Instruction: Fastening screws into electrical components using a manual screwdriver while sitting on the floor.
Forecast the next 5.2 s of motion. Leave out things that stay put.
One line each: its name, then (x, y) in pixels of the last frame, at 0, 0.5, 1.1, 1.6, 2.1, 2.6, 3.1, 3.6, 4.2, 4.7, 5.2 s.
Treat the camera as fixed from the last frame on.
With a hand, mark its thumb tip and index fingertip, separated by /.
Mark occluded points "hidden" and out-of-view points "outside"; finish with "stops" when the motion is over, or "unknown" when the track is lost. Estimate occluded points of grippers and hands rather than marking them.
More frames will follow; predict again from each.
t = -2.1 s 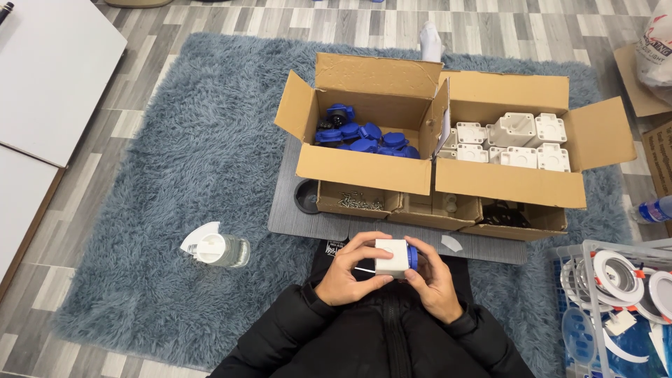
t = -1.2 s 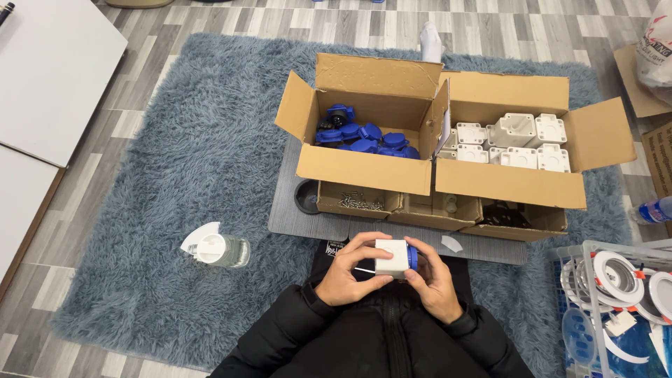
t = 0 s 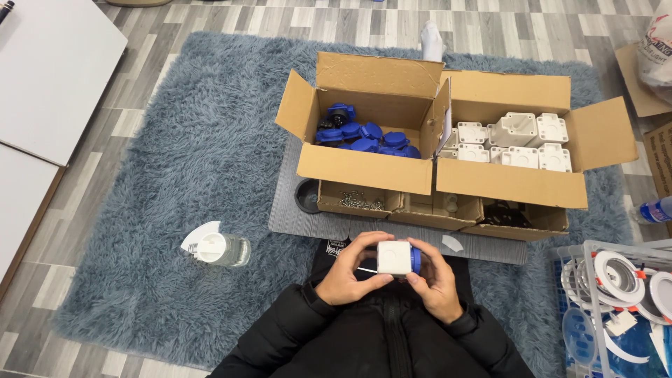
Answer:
white socket box with blue cap: (398, 258) (397, 263) (410, 262) (403, 261) (404, 263) (404, 262) (401, 201) (645, 245) outside hidden hidden
left hand: (390, 276)/(389, 238) (392, 278)/(393, 243) (404, 289)/(401, 237) (397, 269)/(400, 243) (398, 278)/(401, 249) (397, 280)/(396, 245) (324, 263)/(308, 224) (379, 254)/(379, 233) (368, 179)/(367, 155) (356, 157)/(344, 125) (337, 151)/(341, 128)
right hand: (408, 273)/(409, 241) (407, 282)/(407, 250) (417, 272)/(419, 244) (407, 281)/(409, 259) (421, 271)/(414, 244) (413, 271)/(409, 242) (406, 220)/(400, 176) (621, 240)/(643, 230) (612, 365)/(646, 373) (613, 271)/(624, 260) (480, 233)/(477, 220)

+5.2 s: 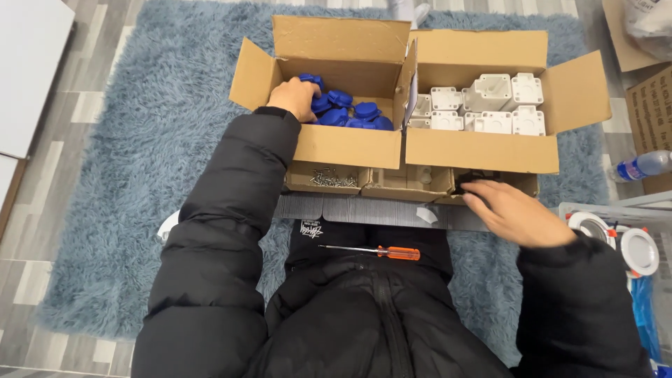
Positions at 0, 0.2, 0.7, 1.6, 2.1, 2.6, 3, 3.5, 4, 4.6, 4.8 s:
blue socket with black terminal core: (316, 104) (316, 103) (315, 104) (363, 227) (363, 218) (366, 213) (365, 208) stops
black rubber gasket: hidden hidden hidden hidden (489, 187) (434, 218) (380, 226) (377, 228) (376, 224) (372, 224) (371, 216)
left hand: (316, 119)/(319, 93) (313, 116)/(315, 98) (330, 125)/(314, 100) (370, 242)/(369, 216) (370, 232)/(366, 205) (373, 229)/(366, 201) (371, 234)/(369, 212) (367, 226)/(368, 218) (365, 233)/(369, 234) (360, 229)/(364, 229) (359, 222)/(363, 222)
right hand: (467, 198)/(464, 185) (459, 182)/(460, 188) (445, 161)/(452, 164) (485, 182)/(480, 176) (508, 191)/(498, 191) (449, 218)/(453, 216) (401, 228)/(402, 225) (393, 232)/(394, 225) (389, 233)/(389, 222) (379, 233)/(381, 227) (380, 226)/(380, 222)

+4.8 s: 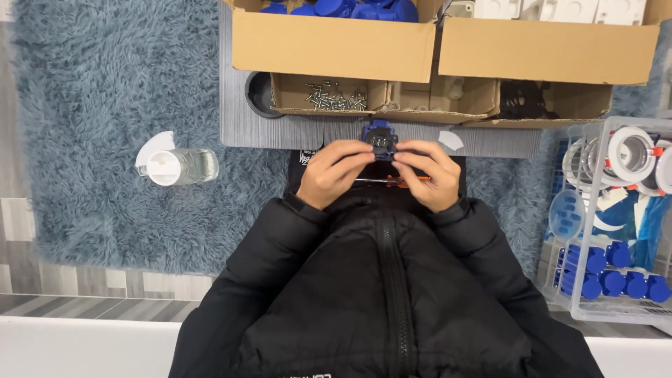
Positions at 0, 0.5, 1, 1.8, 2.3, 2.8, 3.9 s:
blue socket with black terminal core: (379, 139) (381, 142) (380, 142) (378, 143) (378, 142) (385, 153) (383, 170)
black rubber gasket: (383, 147) (380, 144) (380, 144) (379, 144) (379, 143) (385, 155) (379, 169)
left hand: (368, 155)/(373, 155) (365, 149)/(372, 149) (373, 151)/(376, 148) (370, 160)/(374, 157) (379, 157)/(365, 131) (383, 165)/(371, 139) (365, 158)/(365, 168)
right hand: (393, 159)/(394, 154) (392, 153)/(392, 150) (391, 151)/(392, 148) (394, 155)/(389, 152) (393, 158)/(395, 145) (403, 146)/(403, 140) outside

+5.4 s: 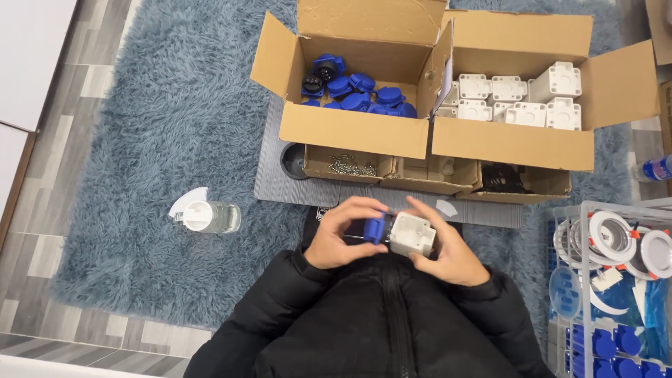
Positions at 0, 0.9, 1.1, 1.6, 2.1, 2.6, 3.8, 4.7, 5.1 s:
blue socket with black terminal core: (378, 228) (392, 235) (389, 239) (373, 233) (373, 225) (376, 222) (369, 220) stops
white plastic housing: (412, 235) (415, 234) (406, 233) (388, 222) (383, 212) stops
small translucent plastic plug: hidden hidden hidden hidden hidden hidden (426, 180) (397, 214) (396, 217)
left hand: (388, 252)/(382, 216) (399, 264)/(400, 218) (392, 249)/(395, 204) (385, 237)/(387, 203) (387, 232)/(382, 199) (392, 231)/(385, 198) (383, 221)/(378, 194) stops
right hand: (408, 261)/(406, 200) (396, 251)/(404, 216) (390, 255)/(399, 221) (398, 239)/(399, 189) (398, 166)/(408, 184) (387, 152)/(409, 171) (427, 186)/(424, 180) (396, 223)/(395, 213) (400, 223)/(396, 215)

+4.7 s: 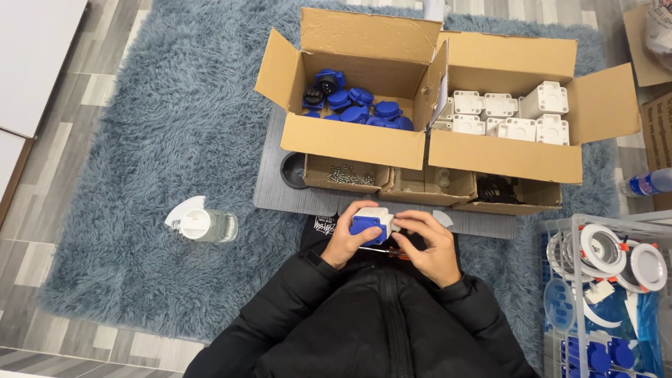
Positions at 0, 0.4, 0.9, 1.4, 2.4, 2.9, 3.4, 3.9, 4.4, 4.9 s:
blue socket with black terminal core: (368, 230) (369, 232) (373, 234) (378, 238) (384, 245) (386, 248) (379, 240) (376, 238) (387, 248) (382, 247)
white plastic housing: (378, 218) (379, 220) (379, 220) (381, 222) (384, 228) (386, 230) (385, 225) (384, 225) (386, 230) (383, 231)
left hand: (382, 231)/(377, 205) (384, 234)/(378, 205) (390, 245)/(381, 209) (397, 253)/(380, 209) (401, 260)/(385, 212) (403, 261)/(385, 212) (394, 250)/(384, 213) (392, 247)/(386, 213) (404, 260)/(388, 212) (398, 262)/(388, 211)
right hand: (395, 232)/(394, 223) (399, 232)/(395, 225) (400, 232)/(396, 229) (400, 232)/(397, 222) (406, 236)/(404, 229) (407, 233)/(404, 229) (407, 240)/(401, 239) (404, 237)/(402, 234) (410, 228)/(404, 232) (411, 232)/(398, 249)

